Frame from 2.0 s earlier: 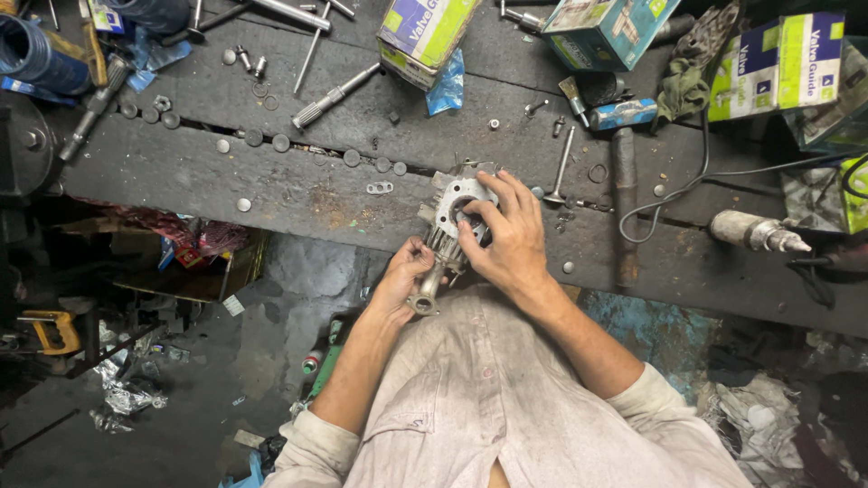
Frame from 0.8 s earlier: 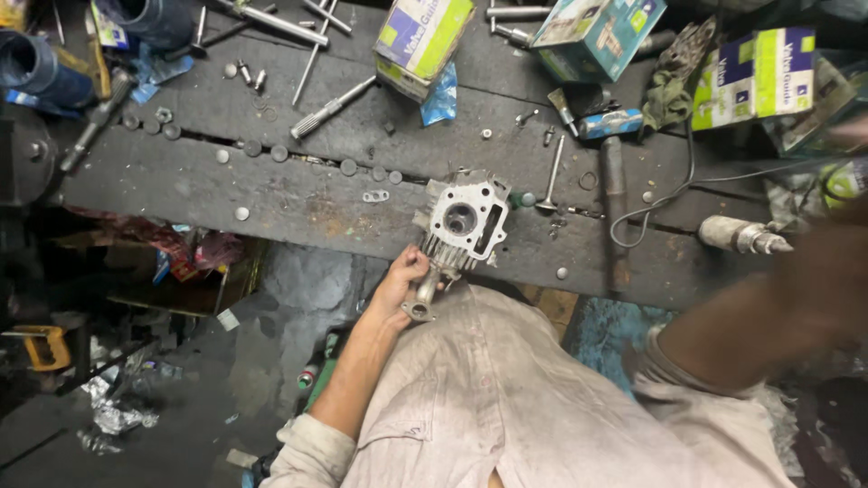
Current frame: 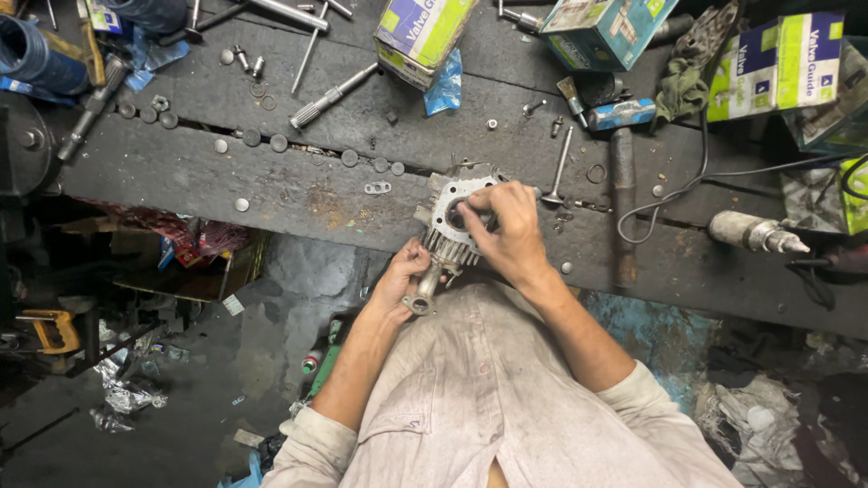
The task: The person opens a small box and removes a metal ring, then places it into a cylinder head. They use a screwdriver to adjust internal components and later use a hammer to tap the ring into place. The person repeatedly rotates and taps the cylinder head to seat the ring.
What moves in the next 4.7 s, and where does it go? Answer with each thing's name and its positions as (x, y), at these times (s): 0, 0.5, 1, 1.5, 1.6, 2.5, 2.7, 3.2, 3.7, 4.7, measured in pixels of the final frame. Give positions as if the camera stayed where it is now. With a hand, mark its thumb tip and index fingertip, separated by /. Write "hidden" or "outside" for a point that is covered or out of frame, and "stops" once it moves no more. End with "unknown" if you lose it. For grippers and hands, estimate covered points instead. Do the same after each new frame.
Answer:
dark engine valve: (462, 214) (467, 210) (466, 209) (465, 212) (462, 212) (461, 211) (461, 211) (462, 210) (714, 109) (460, 205)
left hand: (434, 236)/(429, 241) (436, 238)/(428, 242) (436, 239)/(431, 242) (437, 242)/(427, 240) (436, 242)/(425, 241) (436, 243)/(424, 239) (437, 244)/(424, 237) (436, 245)/(430, 239) (438, 236)/(434, 237) (433, 229)/(442, 220)
right hand: (462, 212)/(475, 205) (460, 237)/(462, 217) (465, 235)/(467, 218) (464, 228)/(469, 210) (464, 227)/(469, 209) (463, 225)/(468, 211) (462, 226)/(467, 211) (465, 226)/(469, 210) (741, 83)/(726, 87) (462, 202)/(472, 192)

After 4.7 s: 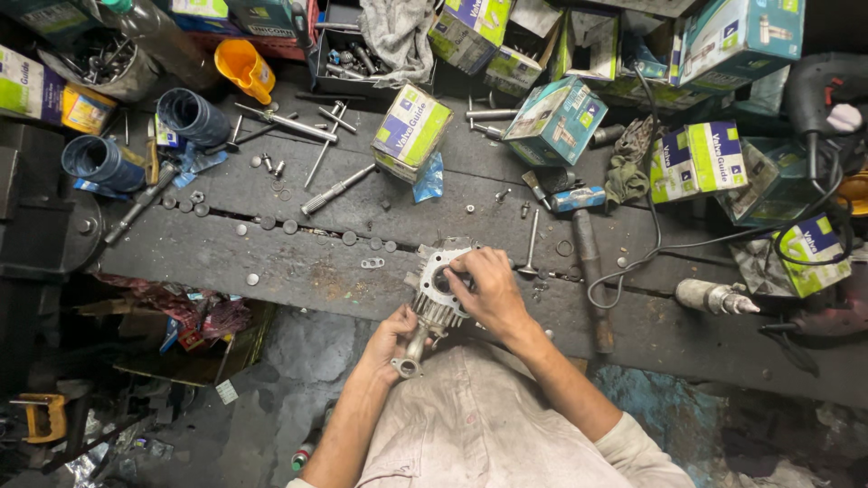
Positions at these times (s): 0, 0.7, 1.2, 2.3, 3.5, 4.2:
right hand: (448, 276)/(456, 266) (447, 274)/(456, 266) (453, 299)/(454, 271) stops

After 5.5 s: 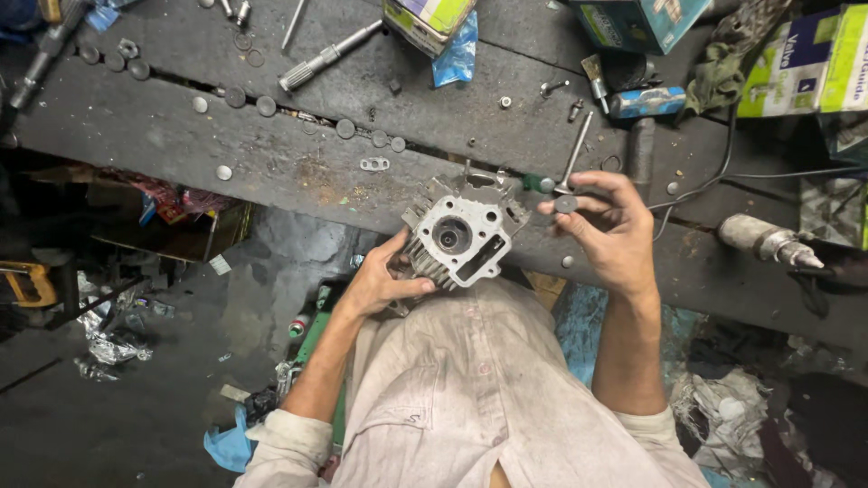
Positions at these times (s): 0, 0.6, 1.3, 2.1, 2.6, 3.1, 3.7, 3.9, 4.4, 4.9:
aluminium cylinder head with intake pipe: (458, 237) (422, 191) (421, 197) (430, 203) (431, 201) (432, 198) (429, 198) stops
dark engine valve: (567, 202) (550, 12) (503, 23) stops
steel engine valve: hidden hidden (570, 84) (438, 205) (439, 203) (438, 203) (436, 201) stops
left hand: (432, 288)/(421, 222) (402, 58)/outside (392, 187)/(377, 155) (413, 241)/(399, 216) (431, 239)/(418, 211) (431, 238)/(427, 211) (432, 239)/(426, 212) (432, 240)/(426, 212) (431, 238)/(424, 211) (432, 236)/(426, 199)
right hand: (561, 215)/(575, 185) (554, 7)/outside (572, 81)/(587, 90) (444, 213)/(455, 199) (455, 226)/(448, 201) (455, 236)/(443, 205) (441, 222)/(440, 200) (442, 217)/(441, 201) (442, 216)/(440, 200) (427, 211)/(436, 193)

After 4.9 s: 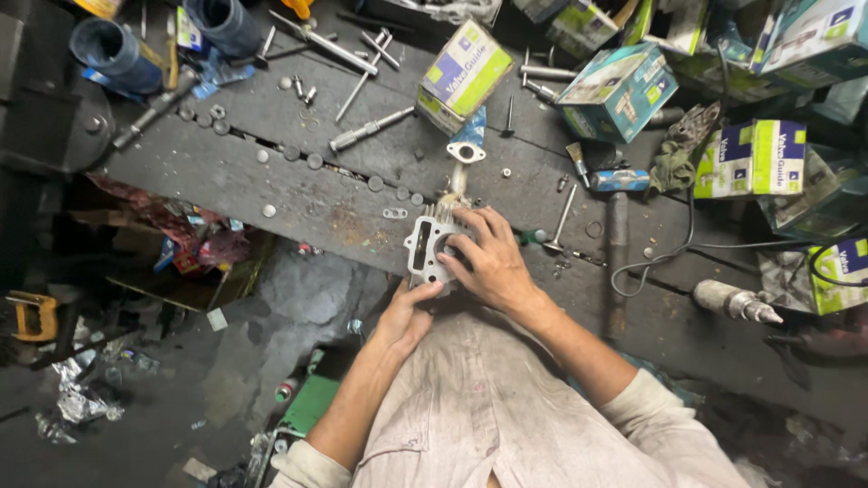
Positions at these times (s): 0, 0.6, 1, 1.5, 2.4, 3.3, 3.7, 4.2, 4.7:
steel engine valve: (446, 245) (489, 227) (452, 244) (447, 249) (446, 248) (444, 243) (594, 134) (434, 225) (385, 51)
left hand: (442, 281)/(438, 252) (443, 280)/(433, 252) (442, 280)/(434, 252) (440, 280)/(432, 254) (438, 282)/(430, 259) (440, 282)/(435, 247) (437, 274)/(429, 250) (404, 244)/(424, 230) (413, 33)/(413, 50)
right hand: (441, 256)/(450, 240) (461, 223)/(470, 215) (449, 243)/(458, 233) (457, 271)/(451, 250) (450, 265)/(450, 249) (452, 260)/(454, 243) (618, 117)/(613, 111) (436, 240)/(432, 221) (500, 210)/(491, 195)

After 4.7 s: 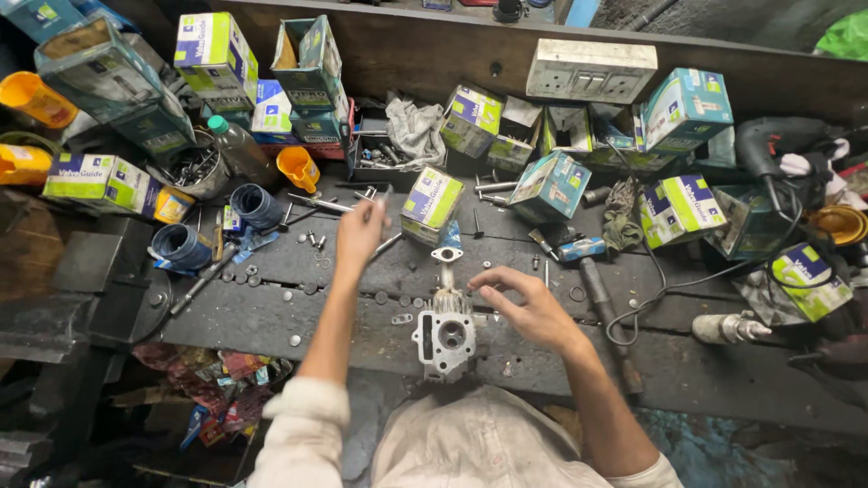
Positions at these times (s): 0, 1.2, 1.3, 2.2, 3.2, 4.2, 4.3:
aluminium cylinder head with intake pipe: (446, 339) (446, 339) (446, 339) (448, 334) (413, 329) stops
left hand: (388, 188)/(392, 198) (413, 236)/(428, 225) (420, 218)/(432, 214) (451, 245)/(462, 274) (380, 366)/(380, 357) (223, 214)/(238, 223) (226, 209)/(243, 222)
right hand: (482, 292)/(472, 284) (450, 268)/(459, 240) (460, 281)/(464, 258) (575, 365)/(563, 357) (464, 339)/(453, 342) (474, 352)/(464, 350) (472, 351)/(463, 349)

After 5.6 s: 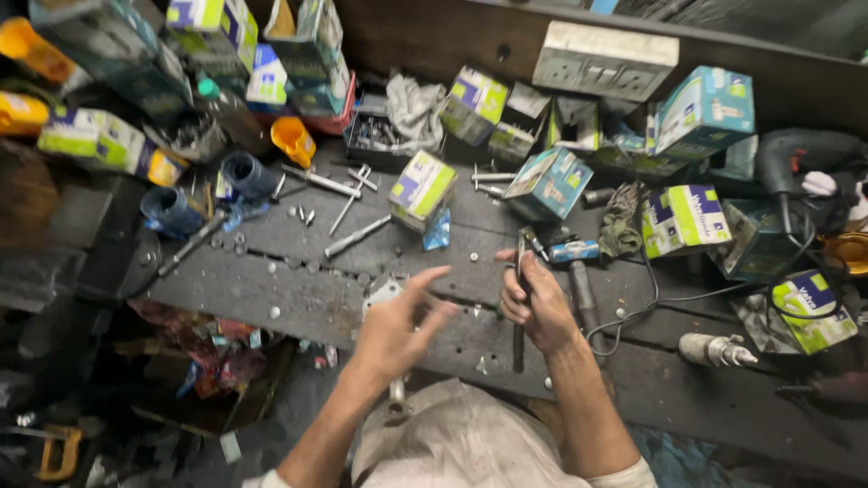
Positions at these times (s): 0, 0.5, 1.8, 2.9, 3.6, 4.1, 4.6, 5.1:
aluminium cylinder head with intake pipe: (385, 301) (400, 323) (394, 304) (394, 308) (401, 314) (399, 330) stops
dark strip of emery cloth: (519, 305) (485, 318) (478, 295) (471, 297) (463, 261) (460, 284) (461, 279) (452, 274)
left hand: (449, 309)/(439, 269) (421, 367)/(363, 350) (365, 324)/(350, 271) (363, 264)/(326, 252) (383, 273)/(366, 249) (409, 278)/(414, 248) (355, 311)/(353, 296) (368, 327)/(371, 315)
right hand: (533, 249)/(495, 253) (433, 335)/(436, 320) (433, 300)/(435, 288) (433, 323)/(432, 310) (430, 301)/(423, 295) (442, 329)/(434, 320) (442, 322)/(435, 313) (422, 308)/(419, 299)

